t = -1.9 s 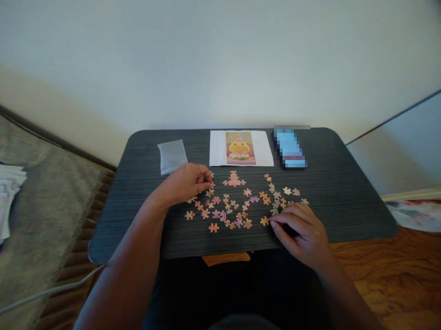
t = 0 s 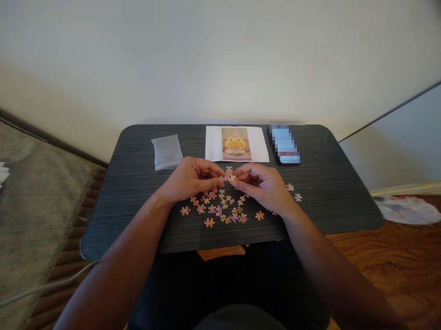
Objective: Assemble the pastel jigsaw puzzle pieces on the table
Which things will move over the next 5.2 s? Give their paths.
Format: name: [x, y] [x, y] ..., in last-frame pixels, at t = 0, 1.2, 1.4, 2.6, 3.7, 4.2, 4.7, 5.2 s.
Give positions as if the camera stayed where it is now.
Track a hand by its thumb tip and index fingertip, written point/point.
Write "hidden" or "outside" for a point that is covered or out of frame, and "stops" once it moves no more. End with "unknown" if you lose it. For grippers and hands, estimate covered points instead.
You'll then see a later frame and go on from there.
peach-orange jigsaw piece: [231, 177] [235, 185] [230, 185] [218, 184] stops
pale yellow jigsaw piece: [282, 186] [282, 186] [282, 186] [282, 186] [282, 186] [282, 186] [280, 184] [280, 195]
left hand: [227, 185]/[227, 179] [230, 189]/[233, 186] [230, 190]/[229, 191] [218, 185]/[214, 186] stops
right hand: [232, 186]/[233, 177] [238, 189]/[241, 185] [233, 189]/[233, 185] [265, 221]/[263, 216] [301, 198]/[297, 196] [285, 189]/[282, 185] [283, 181]/[282, 181] [282, 201]/[281, 196]

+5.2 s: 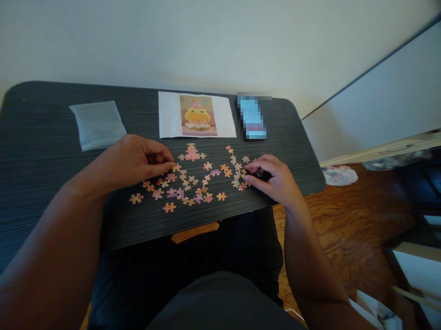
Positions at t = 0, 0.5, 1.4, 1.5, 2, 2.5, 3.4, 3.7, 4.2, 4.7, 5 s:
peach-orange jigsaw piece: [176, 168] [176, 167] [177, 168] [176, 168] [177, 168] [177, 167] [179, 168] [183, 161] [175, 152] [165, 149] [176, 168]
pale yellow jigsaw piece: [245, 171] [244, 174] [221, 168] [215, 169] [211, 170] [211, 169] [204, 167] [199, 164] [209, 162] [241, 161] [240, 168]
left hand: [174, 166]/[172, 168] [175, 166]/[173, 166] [175, 166]/[174, 167] [175, 165]/[174, 167] [177, 165]/[176, 166] [177, 165]/[176, 166] [179, 165]/[181, 165] [180, 166]/[184, 164] [174, 154]/[176, 155] [164, 149]/[164, 150] [171, 168]/[176, 164]
right hand: [247, 177]/[246, 172] [245, 180]/[248, 174] [220, 174]/[221, 169] [215, 174]/[217, 168] [213, 171]/[216, 165] [214, 170]/[216, 164] [207, 169]/[209, 164] [203, 167]/[203, 162] [214, 162]/[214, 159] [244, 158]/[241, 156] [244, 170]/[240, 169]

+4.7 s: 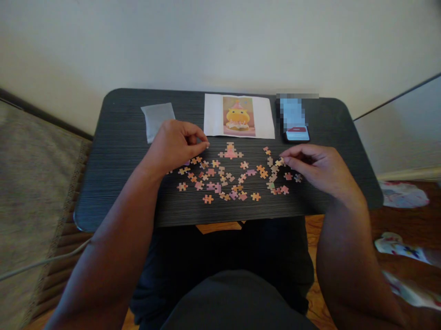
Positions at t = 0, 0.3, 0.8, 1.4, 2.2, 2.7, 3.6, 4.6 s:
peach-orange jigsaw piece: [207, 145] [215, 164] [215, 164] [215, 163] [220, 157] [225, 158] stops
pale yellow jigsaw piece: [279, 163] [277, 170] [280, 170] [267, 147] hidden hidden hidden hidden
left hand: [207, 145]/[206, 146] [212, 163]/[215, 160] [213, 167]/[215, 162] [213, 167]/[214, 164] [218, 163]/[218, 160] [222, 164]/[225, 160] [216, 166]/[217, 164] [218, 164]/[219, 163]
right hand: [283, 160]/[280, 158] [281, 172]/[276, 171] [286, 170]/[281, 166] [272, 148]/[268, 150] [238, 153]/[235, 153] [230, 160]/[231, 157] [234, 147]/[232, 146] [232, 156]/[228, 157]

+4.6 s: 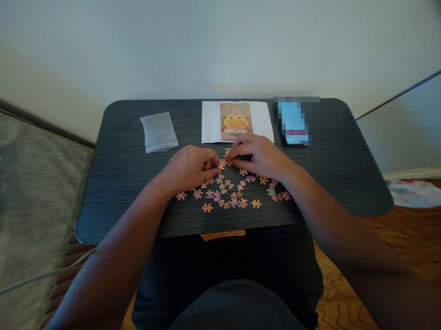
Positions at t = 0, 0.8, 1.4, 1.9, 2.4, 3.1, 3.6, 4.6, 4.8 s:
left hand: [218, 171]/[218, 170] [219, 168]/[224, 166] [221, 168]/[222, 172] [220, 167]/[221, 162] [220, 167]/[221, 162] [220, 167]/[222, 162] [219, 168]/[221, 162] [206, 161]/[208, 160] [206, 160]/[207, 160]
right hand: [231, 162]/[227, 164] [231, 162]/[225, 164] [231, 162]/[226, 165] [230, 162]/[226, 164] [231, 161]/[226, 164] [233, 158]/[229, 159] [233, 158]/[232, 159] [245, 171]/[244, 168] [246, 173]/[243, 170]

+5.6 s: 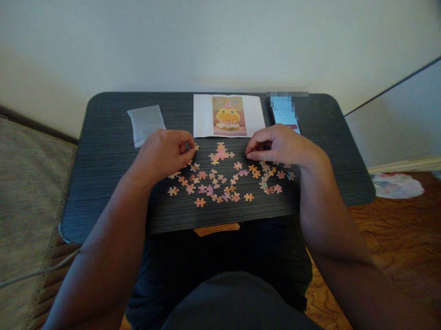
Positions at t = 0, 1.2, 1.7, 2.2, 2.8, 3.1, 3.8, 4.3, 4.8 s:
left hand: [194, 152]/[193, 153] [177, 156]/[173, 157] [163, 159]/[158, 159] [155, 173]/[157, 168] [154, 182]/[160, 172] [155, 180]/[159, 175] [153, 179]/[154, 170] [153, 183]/[163, 171] [156, 181]/[157, 175]
right hand: [249, 159]/[248, 159] [248, 145]/[248, 144] [246, 143]/[248, 143] [244, 146]/[246, 145] [245, 143]/[246, 142] stops

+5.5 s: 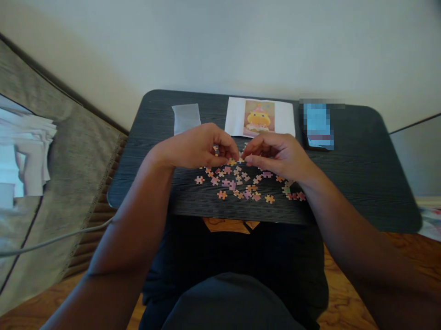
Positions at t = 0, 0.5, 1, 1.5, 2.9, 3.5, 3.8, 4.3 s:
pale yellow jigsaw piece: [241, 159] [252, 160] [259, 158] [257, 160] stops
yellow-orange jigsaw piece: [232, 161] [250, 149] hidden hidden hidden hidden hidden hidden
left hand: [231, 166]/[236, 166] [248, 151]/[251, 152] [246, 156]/[253, 159] [244, 157]/[252, 162] stops
right hand: [245, 163]/[246, 157] [252, 162]/[258, 155] [260, 158]/[261, 157] [258, 158]/[259, 159] stops

